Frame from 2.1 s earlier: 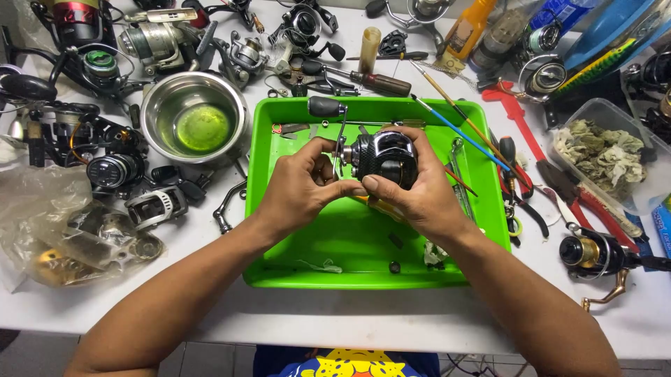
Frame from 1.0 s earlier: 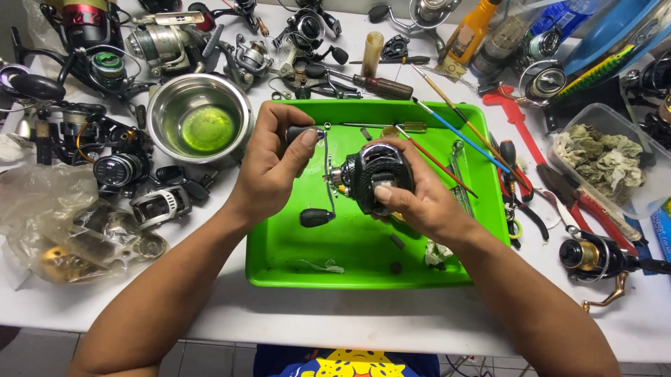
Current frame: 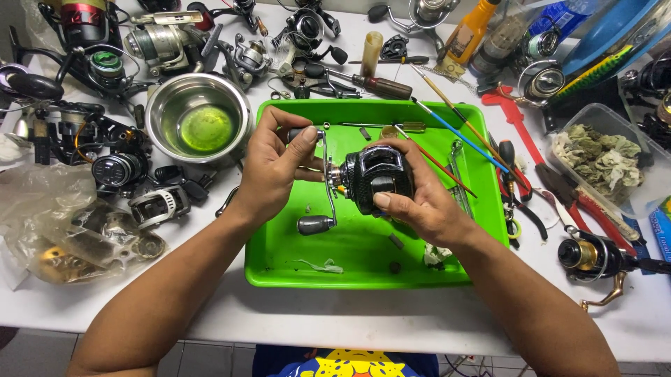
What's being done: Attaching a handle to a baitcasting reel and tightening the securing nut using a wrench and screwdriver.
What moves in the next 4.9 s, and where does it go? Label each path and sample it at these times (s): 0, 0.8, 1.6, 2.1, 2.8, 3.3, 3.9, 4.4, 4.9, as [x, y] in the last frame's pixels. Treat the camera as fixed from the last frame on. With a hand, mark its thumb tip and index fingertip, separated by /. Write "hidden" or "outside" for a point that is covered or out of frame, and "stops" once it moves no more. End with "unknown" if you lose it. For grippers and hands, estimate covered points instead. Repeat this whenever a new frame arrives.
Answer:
black baitcasting reel: [377, 179] [382, 174] [382, 174] [378, 175] [377, 176] [377, 174] [384, 165] [384, 166] [378, 175]
double-knob reel handle: [327, 178] [330, 175] [325, 174] [325, 174] [325, 171] [328, 171] [326, 148] stops
left hand: [308, 131]/[304, 123] [322, 149]/[319, 139] [298, 185]/[311, 161] [298, 169]/[307, 149] [296, 152]/[303, 135] [304, 142]/[304, 114] [364, 220]/[396, 199] [372, 209]/[382, 193] [380, 219]/[377, 175]
right hand: [379, 199]/[375, 143] [391, 186]/[380, 136] [389, 193]/[378, 133] [385, 197]/[375, 133] [388, 203]/[372, 133] [390, 182]/[374, 143] [391, 165]/[379, 136] [392, 169]/[378, 139] [377, 183]/[363, 139]

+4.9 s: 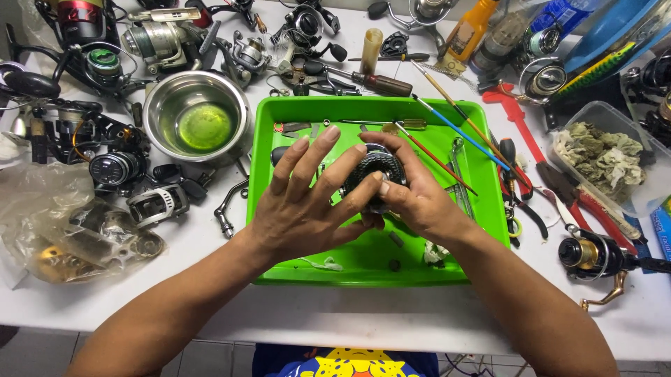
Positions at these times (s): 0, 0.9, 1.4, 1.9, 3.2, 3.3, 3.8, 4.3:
black baitcasting reel: [377, 175] [379, 179] [381, 174] [387, 165] [370, 174] [367, 166] [349, 165] [285, 118]
double-knob reel handle: [281, 156] [281, 156] [281, 156] [305, 160] [326, 228] stops
left hand: [379, 219]/[376, 175] [384, 226]/[366, 178] [387, 219]/[384, 177] [321, 155]/[330, 141] [352, 170]/[363, 150] [345, 150]/[362, 146] [349, 191]/[337, 136] [252, 107]/[278, 87]
right hand: [376, 183]/[362, 138] [376, 201]/[365, 145] [376, 186]/[368, 137] [397, 177]/[387, 121] [406, 148]/[351, 211] [407, 144]/[350, 220] [368, 191]/[376, 140] [403, 139]/[387, 168]

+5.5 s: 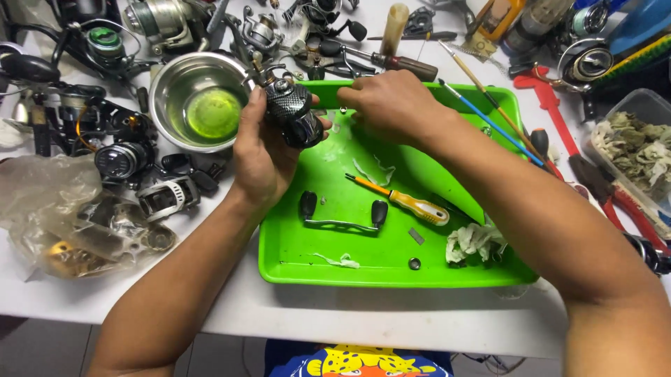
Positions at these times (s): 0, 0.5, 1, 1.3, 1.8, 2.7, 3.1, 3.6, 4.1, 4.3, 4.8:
black baitcasting reel: [290, 109] [327, 136] [350, 158] [378, 185] [364, 186] [376, 183] [375, 179] [372, 174] [373, 175] [376, 177] [376, 182]
small round black cap: [414, 264] [414, 264] [418, 236] [415, 182] [422, 206] [410, 181] [400, 184] [401, 177] [399, 176] [403, 180] [404, 182]
left hand: [258, 92]/[296, 91] [311, 116]/[326, 109] [336, 150]/[350, 121] [366, 182]/[380, 149] [349, 186]/[365, 148] [373, 199]/[372, 152] [380, 209]/[372, 153] [377, 203]/[368, 150] [376, 202]/[364, 149] [377, 205]/[365, 150] [381, 216]/[375, 155]
right hand: [358, 121]/[352, 101] [431, 271]/[407, 252] [427, 251]/[417, 236] [414, 194]/[411, 175] [428, 227]/[419, 194] [406, 200]/[406, 169] [398, 200]/[401, 173] [398, 188]/[405, 174] [397, 188]/[401, 164] [390, 190]/[406, 165] [405, 195]/[394, 158]

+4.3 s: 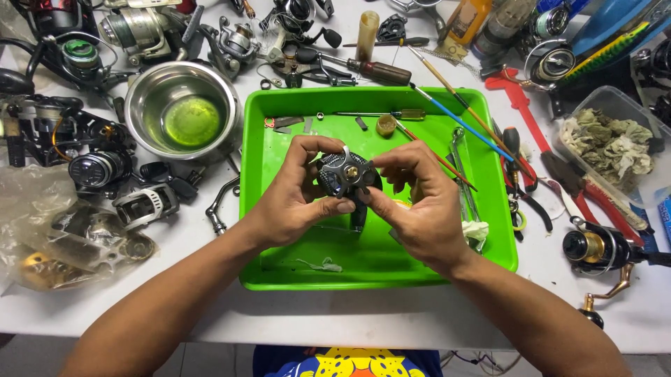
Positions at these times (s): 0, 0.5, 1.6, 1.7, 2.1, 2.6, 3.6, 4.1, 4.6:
left hand: [349, 206]/[336, 152] [354, 217]/[346, 157] [348, 205]/[343, 151] [351, 212]/[345, 156] [355, 215]/[349, 132] [357, 208]/[360, 136] [357, 202]/[358, 128] stops
right hand: [361, 190]/[375, 166] [372, 194]/[361, 158] [355, 203]/[353, 158] [356, 201]/[358, 164] [378, 181]/[362, 170] [370, 188]/[369, 170] [372, 185]/[365, 167] [367, 187]/[371, 171] [367, 184]/[366, 167]

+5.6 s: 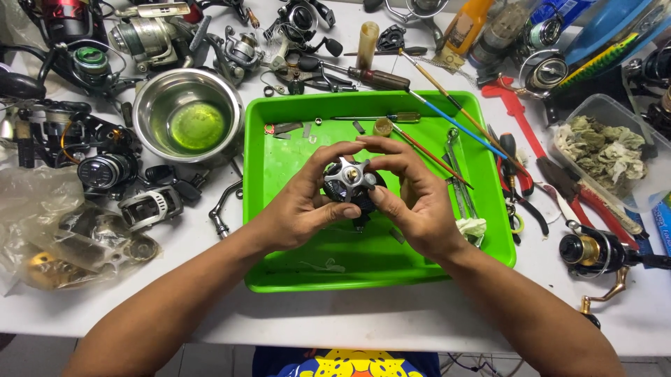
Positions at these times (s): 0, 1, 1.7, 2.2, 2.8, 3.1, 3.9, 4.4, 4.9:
black baitcasting reel: [349, 183] [349, 185] [351, 187] [349, 188] [349, 183] [348, 184] [350, 184] [348, 183] [338, 173]
left hand: [358, 209]/[358, 140] [361, 212]/[361, 144] [363, 216]/[362, 148] [362, 218]/[363, 150] [356, 210]/[355, 144] [356, 212]/[357, 145] [356, 212]/[357, 147] [350, 206]/[346, 143] [342, 200]/[320, 143]
right hand: [368, 188]/[366, 169] [365, 191]/[369, 171] [362, 194]/[367, 179] [362, 196]/[370, 180] [363, 191]/[364, 172] [365, 188]/[365, 174] [366, 192]/[364, 174] [368, 188]/[370, 153] [352, 198]/[367, 173]

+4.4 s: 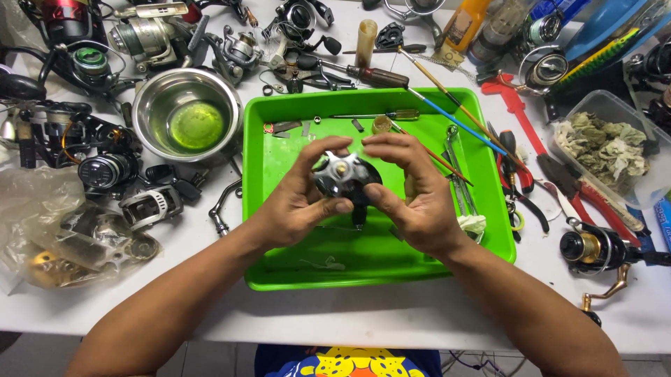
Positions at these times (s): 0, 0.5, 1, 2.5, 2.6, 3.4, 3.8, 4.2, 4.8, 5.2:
black baitcasting reel: [346, 180] [336, 171] [348, 178] [352, 181] [350, 180] [358, 188] [375, 177] [374, 171] [371, 177] [370, 175]
left hand: [348, 203]/[343, 141] [339, 197]/[317, 141] [355, 211]/[344, 141] [356, 204]/[318, 198] [357, 206]/[315, 197] [356, 205]/[347, 170] [347, 192]/[350, 160] [338, 185]/[339, 156] [332, 179]/[330, 156] [333, 171]/[334, 156]
right hand: [365, 185]/[367, 151] [349, 195]/[364, 170] [347, 201]/[360, 149] [344, 199]/[366, 155] [345, 197]/[366, 153] [338, 207]/[353, 147] [362, 182]/[368, 144] [367, 181]/[376, 137] [366, 213]/[381, 116] [362, 210]/[368, 138]

